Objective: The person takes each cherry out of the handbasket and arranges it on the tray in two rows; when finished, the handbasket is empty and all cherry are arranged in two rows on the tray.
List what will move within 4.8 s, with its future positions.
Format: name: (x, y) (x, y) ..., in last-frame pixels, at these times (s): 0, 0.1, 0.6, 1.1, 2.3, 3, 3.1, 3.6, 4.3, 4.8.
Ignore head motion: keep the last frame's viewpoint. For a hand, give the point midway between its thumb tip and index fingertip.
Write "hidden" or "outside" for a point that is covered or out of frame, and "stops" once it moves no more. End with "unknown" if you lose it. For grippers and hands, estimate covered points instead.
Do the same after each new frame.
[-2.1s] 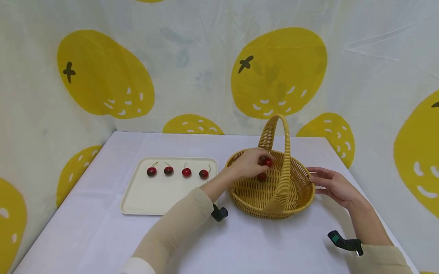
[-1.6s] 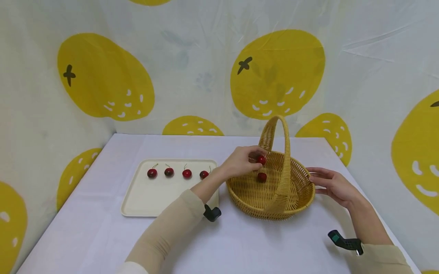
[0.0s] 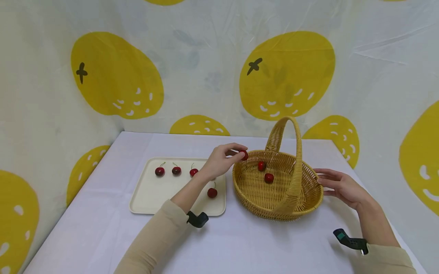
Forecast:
red cherry: (244, 156) (242, 156) (232, 158) (223, 161) (202, 177) (194, 188) (192, 189) stops
left hand: (251, 153) (249, 154) (238, 157) (229, 161) (209, 178) (199, 190) (198, 191) (196, 193) (194, 191) (200, 183)

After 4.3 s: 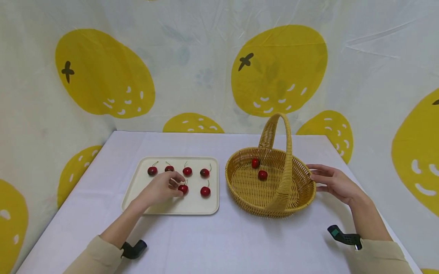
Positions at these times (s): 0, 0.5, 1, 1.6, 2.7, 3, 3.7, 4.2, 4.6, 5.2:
left hand: (186, 190) (192, 182) (216, 177) (240, 172) (265, 173) (267, 174) (270, 174) (270, 177) (270, 178) (268, 173)

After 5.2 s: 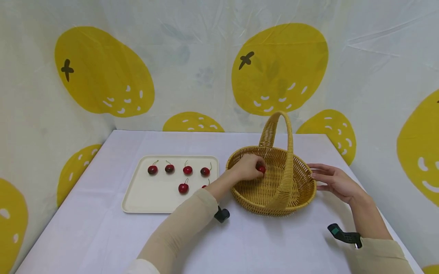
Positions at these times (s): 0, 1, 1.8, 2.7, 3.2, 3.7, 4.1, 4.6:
red cherry: (261, 170) (252, 166) (233, 166) (200, 175) (182, 182) (172, 183) (169, 186) (166, 186)
left hand: (269, 172) (259, 168) (239, 168) (206, 178) (187, 185) (176, 186) (173, 187) (170, 187)

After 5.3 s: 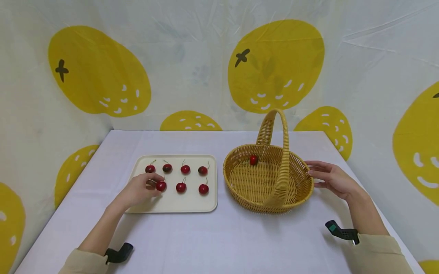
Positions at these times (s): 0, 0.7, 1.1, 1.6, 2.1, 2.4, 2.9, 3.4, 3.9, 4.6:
left hand: (166, 188) (178, 177) (195, 171) (217, 167) (232, 164) (242, 164) (254, 162) (259, 161) (261, 159) (262, 167)

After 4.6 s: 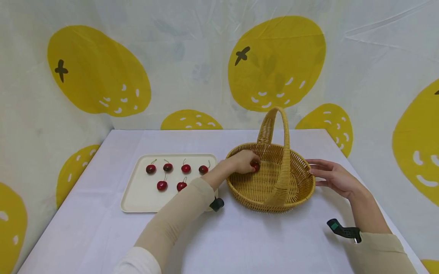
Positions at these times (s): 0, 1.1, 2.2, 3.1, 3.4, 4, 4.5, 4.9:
red cherry: (256, 167) (255, 173) (257, 174) (255, 169) (250, 163) (240, 161) (224, 160) (215, 162)
left hand: (263, 166) (263, 174) (263, 178) (262, 171) (257, 166) (247, 163) (231, 163) (222, 165)

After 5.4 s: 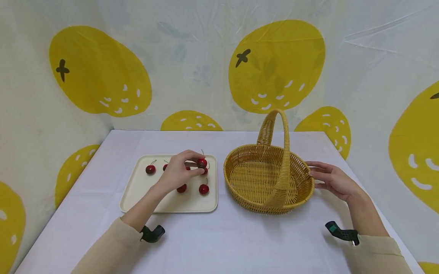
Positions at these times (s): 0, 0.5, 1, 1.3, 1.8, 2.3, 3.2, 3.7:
red cherry: (202, 163) (188, 165) (178, 169) (169, 168) (156, 176) (151, 182) (147, 186) (147, 186)
left hand: (208, 166) (194, 168) (184, 170) (175, 171) (161, 179) (156, 183) (152, 189) (152, 188)

